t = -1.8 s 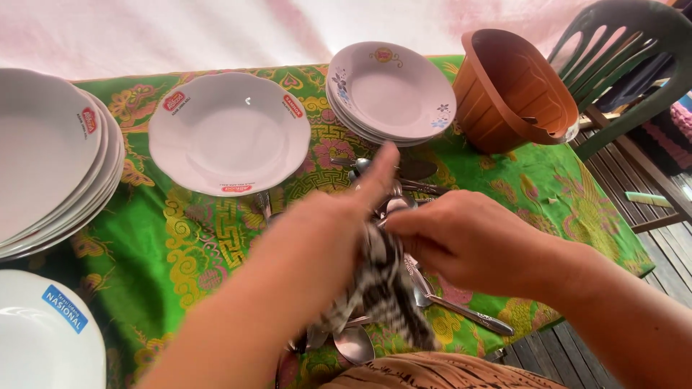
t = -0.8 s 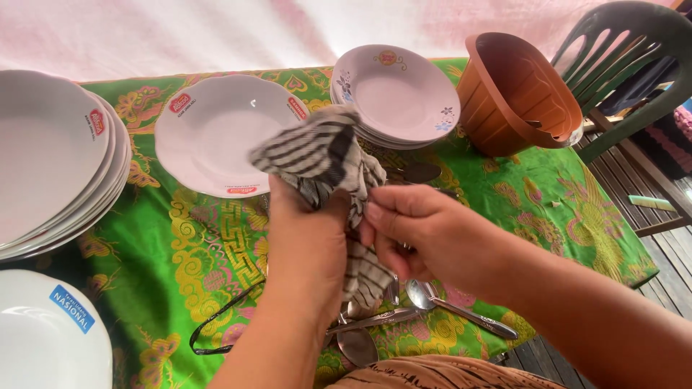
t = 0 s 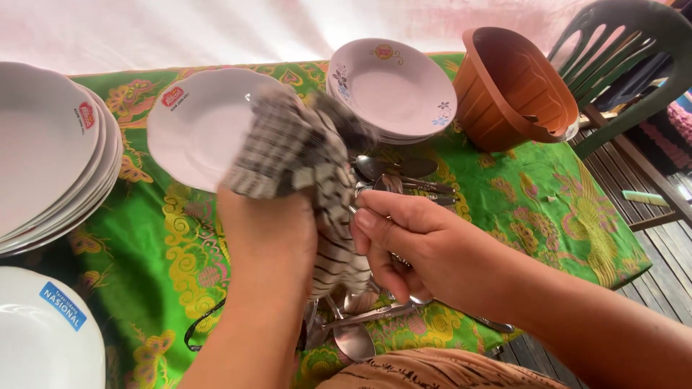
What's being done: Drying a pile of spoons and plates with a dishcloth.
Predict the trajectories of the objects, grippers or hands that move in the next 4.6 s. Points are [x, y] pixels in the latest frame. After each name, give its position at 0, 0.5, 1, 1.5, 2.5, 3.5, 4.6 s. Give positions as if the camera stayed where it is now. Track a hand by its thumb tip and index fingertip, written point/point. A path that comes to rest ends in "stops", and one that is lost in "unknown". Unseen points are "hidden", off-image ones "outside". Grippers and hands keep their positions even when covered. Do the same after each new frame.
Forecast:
black-and-white checked dishcloth: [308, 162] [278, 131] [314, 154] [376, 252] [380, 278] [354, 162] [325, 154]
metal spoon: [355, 210] [348, 200] hidden hidden hidden [390, 195] [366, 145]
left hand: [305, 147]/[303, 121] [304, 129]/[305, 107] [333, 161]/[327, 133] [339, 250]/[360, 233] [354, 235]/[369, 208] [364, 138]/[341, 111] [292, 114]/[329, 104]
right hand: [362, 218]/[366, 251] [358, 213]/[359, 246] [370, 204]/[369, 237] [421, 248]/[432, 260] [422, 262]/[410, 275] [414, 207]/[410, 220] [403, 184]/[401, 210]

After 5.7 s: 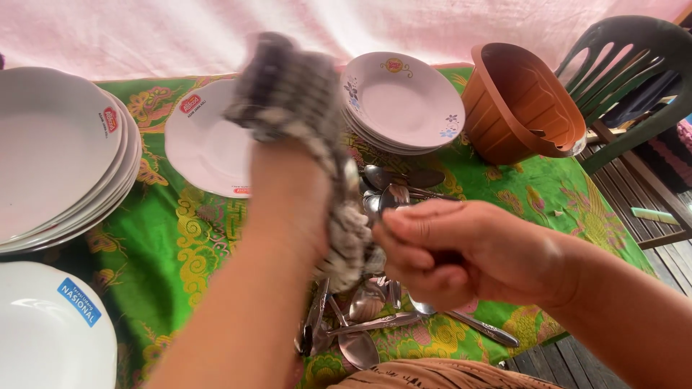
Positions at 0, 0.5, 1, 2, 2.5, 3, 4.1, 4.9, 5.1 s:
black-and-white checked dishcloth: [308, 124] [287, 109] [317, 118] [326, 177] [312, 166] [325, 212] [375, 276] [328, 154] [357, 173]
metal spoon: [368, 215] [361, 220] [357, 227] [363, 191] [365, 187] [406, 189] hidden [389, 172] hidden
left hand: [308, 76]/[319, 58] [313, 79]/[282, 30] [360, 145]/[334, 82] [318, 128]/[313, 107] [313, 153]/[312, 129] [336, 184]/[344, 150] [338, 225]/[372, 208] [322, 129]/[340, 114] [356, 150]/[363, 133]
right hand: [397, 214]/[431, 256] [389, 224]/[421, 271] [387, 222]/[421, 270] [379, 208]/[395, 246] [383, 208]/[404, 245] [427, 200]/[461, 211] [426, 237]/[399, 218] [416, 193]/[423, 233] [411, 198]/[417, 235]

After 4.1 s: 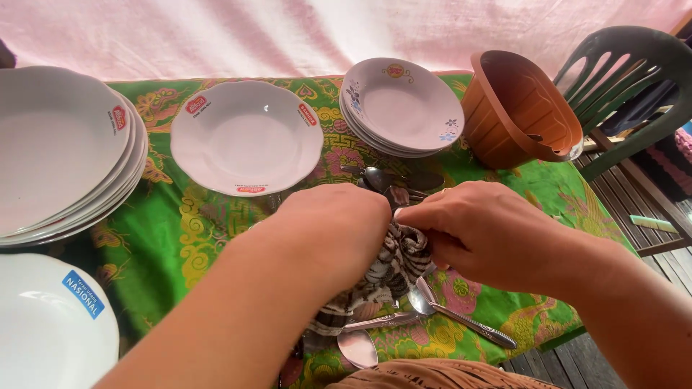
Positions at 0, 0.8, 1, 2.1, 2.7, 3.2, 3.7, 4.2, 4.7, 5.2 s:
black-and-white checked dishcloth: [381, 276] [335, 153] [363, 172] [384, 214] [397, 227] [323, 145] [295, 119] [300, 109] [317, 107] [305, 112]
metal spoon: hidden [395, 171] hidden hidden hidden [406, 159] [356, 166] [368, 163] [385, 167] [381, 154]
left hand: [343, 224]/[377, 207] [329, 129]/[347, 115] [363, 150]/[369, 133] [374, 195]/[387, 163] [391, 230]/[396, 216] [356, 123]/[349, 111] [286, 79]/[294, 66] [312, 107]/[310, 76] [350, 100]/[326, 67] [308, 100]/[310, 79]
right hand: [431, 237]/[404, 218] [422, 192]/[429, 232] [417, 197]/[422, 234] [460, 218]/[429, 208] [457, 219]/[436, 223] [437, 183]/[434, 208] [385, 189]/[385, 222] [397, 181]/[397, 219] [399, 177]/[402, 214] [410, 175]/[408, 209]

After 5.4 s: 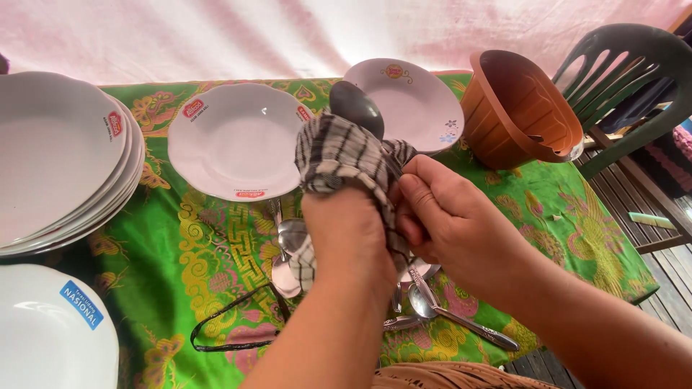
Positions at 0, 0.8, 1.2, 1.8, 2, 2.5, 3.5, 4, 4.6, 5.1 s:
black-and-white checked dishcloth: [348, 168] [425, 214] [443, 221] [529, 160] [546, 157] [295, 232] [248, 277] [296, 241] [341, 211] [202, 258]
metal spoon: [373, 135] [461, 167] [486, 173] hidden hidden hidden hidden hidden hidden hidden
white scalloped plate with red logos: [242, 142] [242, 142] [242, 142] [242, 142] [242, 142] [242, 142] [324, 156] [346, 167] [392, 170] [377, 217]
left hand: [349, 149]/[353, 140] [453, 218]/[476, 206] [455, 230]/[449, 226] [564, 141]/[545, 159] [586, 143]/[575, 149] [263, 171]/[268, 167] [241, 230]/[229, 224] [392, 204]/[368, 108] [351, 226]/[357, 193] [324, 199]/[330, 186]
right hand: [400, 182]/[390, 206] [489, 110]/[470, 114] [513, 116]/[491, 127] [547, 131]/[522, 130] [548, 115]/[520, 116] [366, 174]/[354, 183] [381, 163]/[374, 132] [446, 143]/[386, 143] [502, 136]/[447, 123] [471, 165]/[428, 153]

